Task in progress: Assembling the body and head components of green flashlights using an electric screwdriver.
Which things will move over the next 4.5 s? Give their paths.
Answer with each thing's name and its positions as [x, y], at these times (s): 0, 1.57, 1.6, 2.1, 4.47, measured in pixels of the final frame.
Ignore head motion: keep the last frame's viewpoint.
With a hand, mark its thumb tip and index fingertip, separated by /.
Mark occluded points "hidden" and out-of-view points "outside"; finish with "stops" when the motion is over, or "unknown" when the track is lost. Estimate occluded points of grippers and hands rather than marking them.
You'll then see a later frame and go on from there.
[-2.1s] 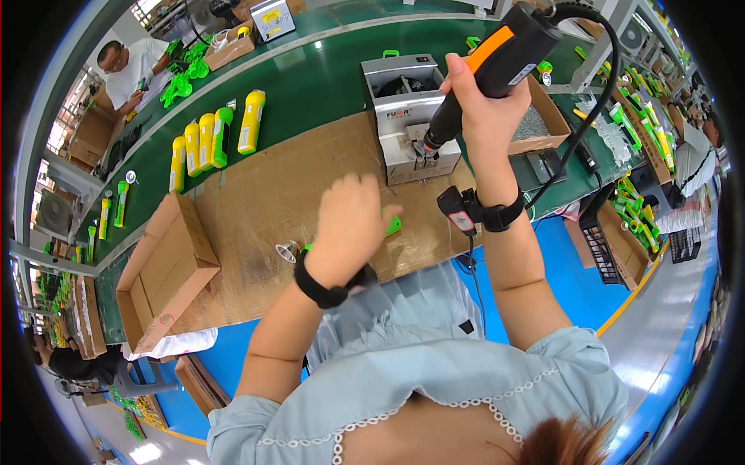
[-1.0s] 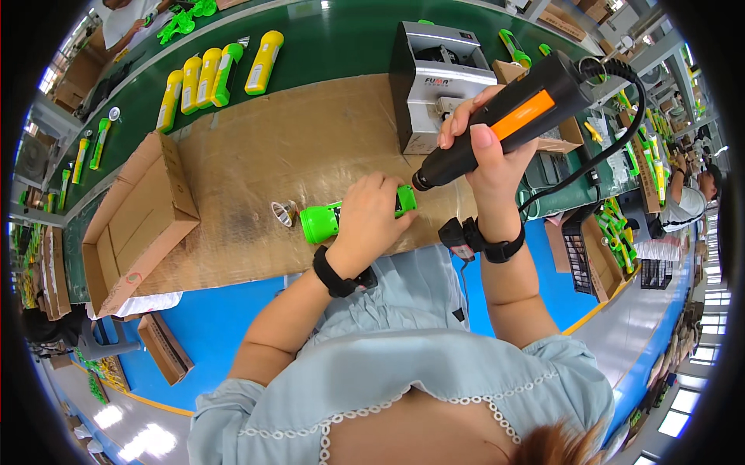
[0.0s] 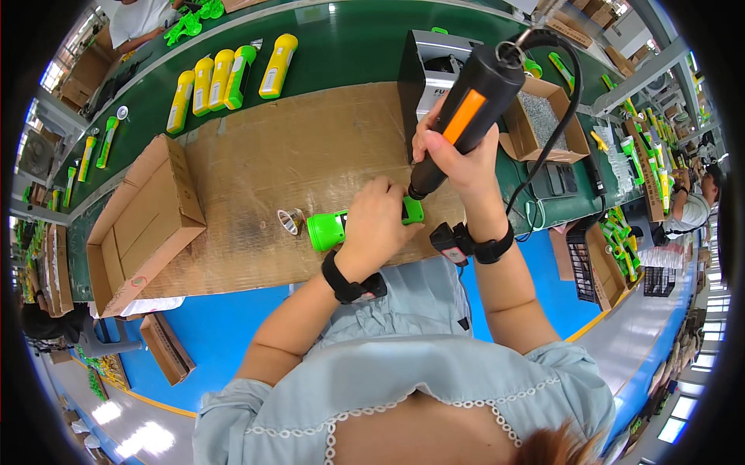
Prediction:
black and orange electric screwdriver: [466, 119] [545, 86] [544, 86] [491, 174] [540, 92]
green and yellow flashlight: [364, 222] [373, 212] [373, 213] [362, 210] [379, 213]
left hand: [417, 225]/[404, 196] [363, 228]/[356, 197] [363, 228]/[356, 197] [364, 225]/[355, 194] [346, 230]/[348, 194]
right hand: [417, 138]/[430, 123] [523, 52]/[529, 58] [523, 53]/[528, 59] [523, 165]/[493, 122] [517, 64]/[524, 72]

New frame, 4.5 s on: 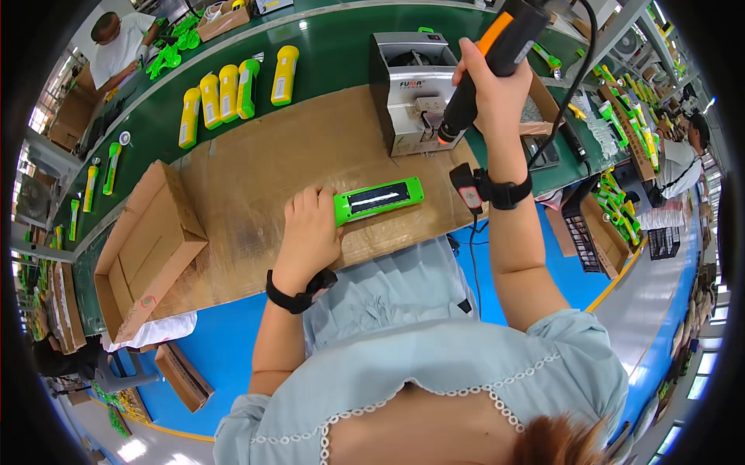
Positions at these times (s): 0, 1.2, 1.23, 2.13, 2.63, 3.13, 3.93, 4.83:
black and orange electric screwdriver: [491, 65] [427, 108] [417, 107] [360, 99] [447, 82] [513, 126] [492, 137] [479, 141]
green and yellow flashlight: [363, 202] [333, 213] [331, 214] [330, 208] [333, 201] [371, 34] stops
green and yellow flashlight: [284, 76] [284, 76] [284, 76] [284, 76] [284, 76] [303, 53] [242, 121] [216, 206]
green and yellow flashlight: [247, 88] [247, 88] [247, 88] [247, 88] [247, 88] [247, 88] [212, 104] [186, 195]
left hand: [337, 227]/[335, 191] [329, 226]/[331, 194] [329, 226]/[332, 194] [336, 224]/[336, 187] [335, 234]/[316, 211] [336, 71]/[306, 72] [238, 146]/[223, 126] [195, 228]/[186, 212]
right hand: [464, 44]/[474, 51] [394, 95]/[404, 81] [387, 98]/[395, 82] [321, 117]/[327, 103] [407, 95]/[414, 52] [467, 138]/[492, 104] [443, 155]/[472, 116] [434, 157]/[461, 120]

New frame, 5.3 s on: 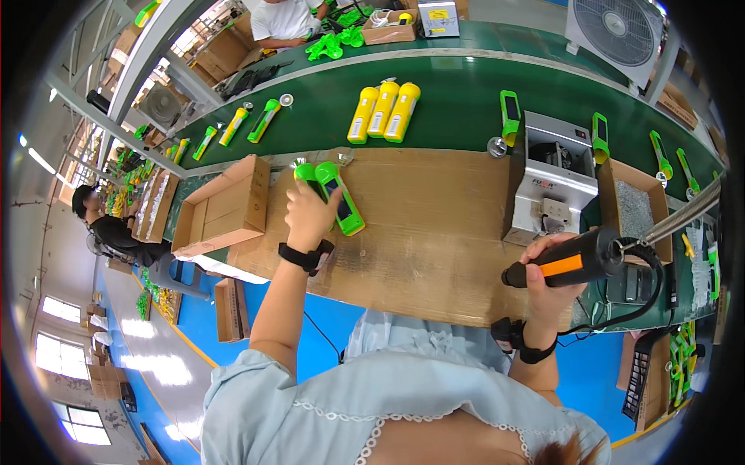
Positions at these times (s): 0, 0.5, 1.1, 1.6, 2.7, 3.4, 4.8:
black and orange electric screwdriver: [563, 262] [583, 256] [572, 242] [578, 238] [577, 238] [610, 242] [561, 300]
green and yellow flashlight: [340, 199] [301, 188] stops
green and yellow flashlight: [306, 186] hidden hidden [271, 196] stops
green and yellow flashlight: [402, 112] [402, 112] [362, 115] [399, 175] [400, 193] [417, 193] [434, 275]
green and yellow flashlight: [383, 109] [383, 109] [349, 104] [398, 147] [377, 156] [340, 195] [340, 195]
green and yellow flashlight: [363, 115] [363, 115] [332, 108] [382, 144] [347, 158] [318, 198] [318, 198]
left hand: [340, 199]/[302, 192] [359, 172]/[352, 145] [363, 129]/[340, 118] [387, 184]/[382, 159] [368, 190]/[347, 172] [402, 227]/[417, 200] [458, 292]/[455, 266]
right hand: [521, 264]/[560, 234] [531, 261]/[573, 231] [525, 243]/[563, 221] [530, 241]/[561, 219] [535, 236]/[566, 214] [579, 225]/[603, 211] [532, 293]/[561, 264]

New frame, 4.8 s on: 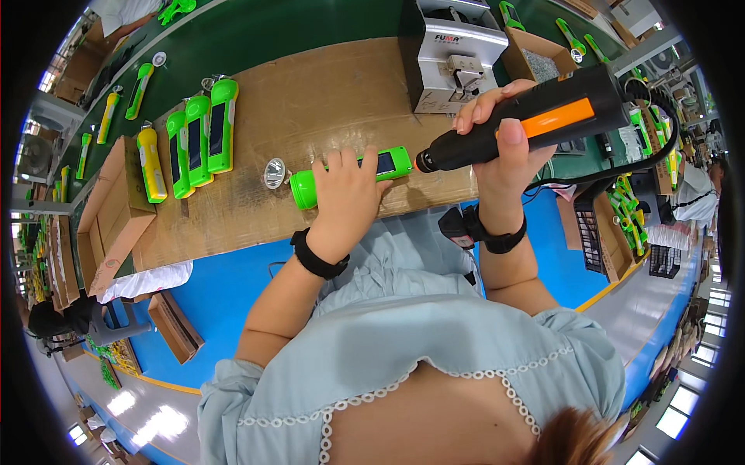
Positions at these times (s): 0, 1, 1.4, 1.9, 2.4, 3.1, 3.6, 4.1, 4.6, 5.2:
black and orange electric screwdriver: [524, 121] [480, 104] [555, 98] [540, 26] [520, 86] [481, 79] [459, 76] [514, 116] [486, 109] [467, 91]
left hand: [384, 182]/[371, 153] [391, 179]/[376, 151] [401, 175]/[395, 150] [404, 184]/[398, 154] [406, 185]/[400, 156] [408, 185]/[400, 155] [410, 183]/[396, 154] [404, 183]/[398, 153] stops
right hand: [490, 119]/[506, 88] [434, 104]/[445, 87] [562, 71]/[557, 51] outside/[536, 0] [520, 57]/[515, 42] [449, 72]/[457, 51] [416, 78]/[428, 52] [492, 120]/[529, 43] [439, 120]/[492, 77] [401, 123]/[465, 68]

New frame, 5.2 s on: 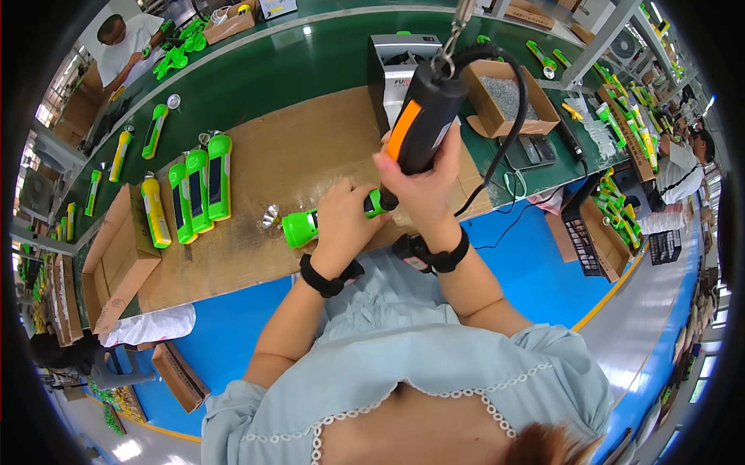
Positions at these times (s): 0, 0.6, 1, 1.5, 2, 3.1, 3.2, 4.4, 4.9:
black and orange electric screwdriver: [421, 126] [415, 126] [423, 137] [426, 147] [429, 150] [501, 66] [504, 66] [409, 110] [419, 114]
green and yellow flashlight: [334, 217] [330, 217] [341, 220] [340, 217] [342, 219] [354, 216] [359, 214] [377, 209] [382, 210]
left hand: [385, 216]/[374, 194] [384, 217]/[375, 191] [386, 220]/[380, 190] [388, 219]/[379, 192] [390, 221]/[383, 195] [346, 236]/[333, 207] [349, 234]/[336, 206] [372, 225]/[360, 193] [372, 231]/[364, 200]
right hand: [368, 162]/[418, 105] [367, 168]/[430, 96] [385, 171]/[436, 108] [390, 175]/[408, 129] [396, 180]/[411, 131] [469, 57]/[483, 47] [470, 54]/[485, 44] [378, 120]/[389, 90] [390, 111]/[395, 89]

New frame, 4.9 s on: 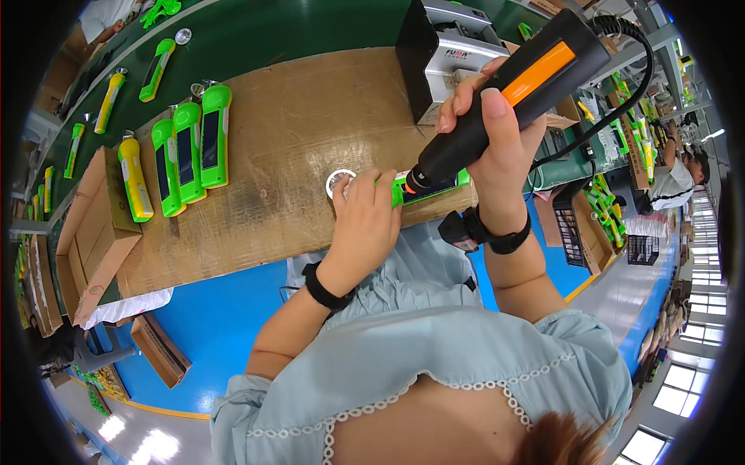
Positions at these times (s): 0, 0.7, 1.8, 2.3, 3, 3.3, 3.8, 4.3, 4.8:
black and orange electric screwdriver: [510, 102] [506, 101] [550, 47] [543, 126] [513, 136] [502, 131] [485, 126] [501, 111] [491, 101]
green and yellow flashlight: [410, 186] [409, 189] [407, 177] [401, 178] [398, 178] [394, 179] [397, 179] [403, 186] [402, 185]
left hand: [395, 207]/[392, 173] [394, 213]/[396, 187] [385, 169]/[380, 170] [398, 196]/[390, 165] [398, 196]/[391, 166] [398, 195]/[391, 166] [397, 196]/[386, 168] [381, 201]/[382, 172] [375, 203]/[382, 170]
right hand: [485, 91]/[480, 65] [469, 97]/[471, 69] [525, 25]/[544, 31] [535, 115]/[538, 82] [491, 134]/[504, 88] [468, 131]/[491, 89] [426, 142]/[447, 100] [464, 106]/[483, 77] [452, 102]/[465, 74]

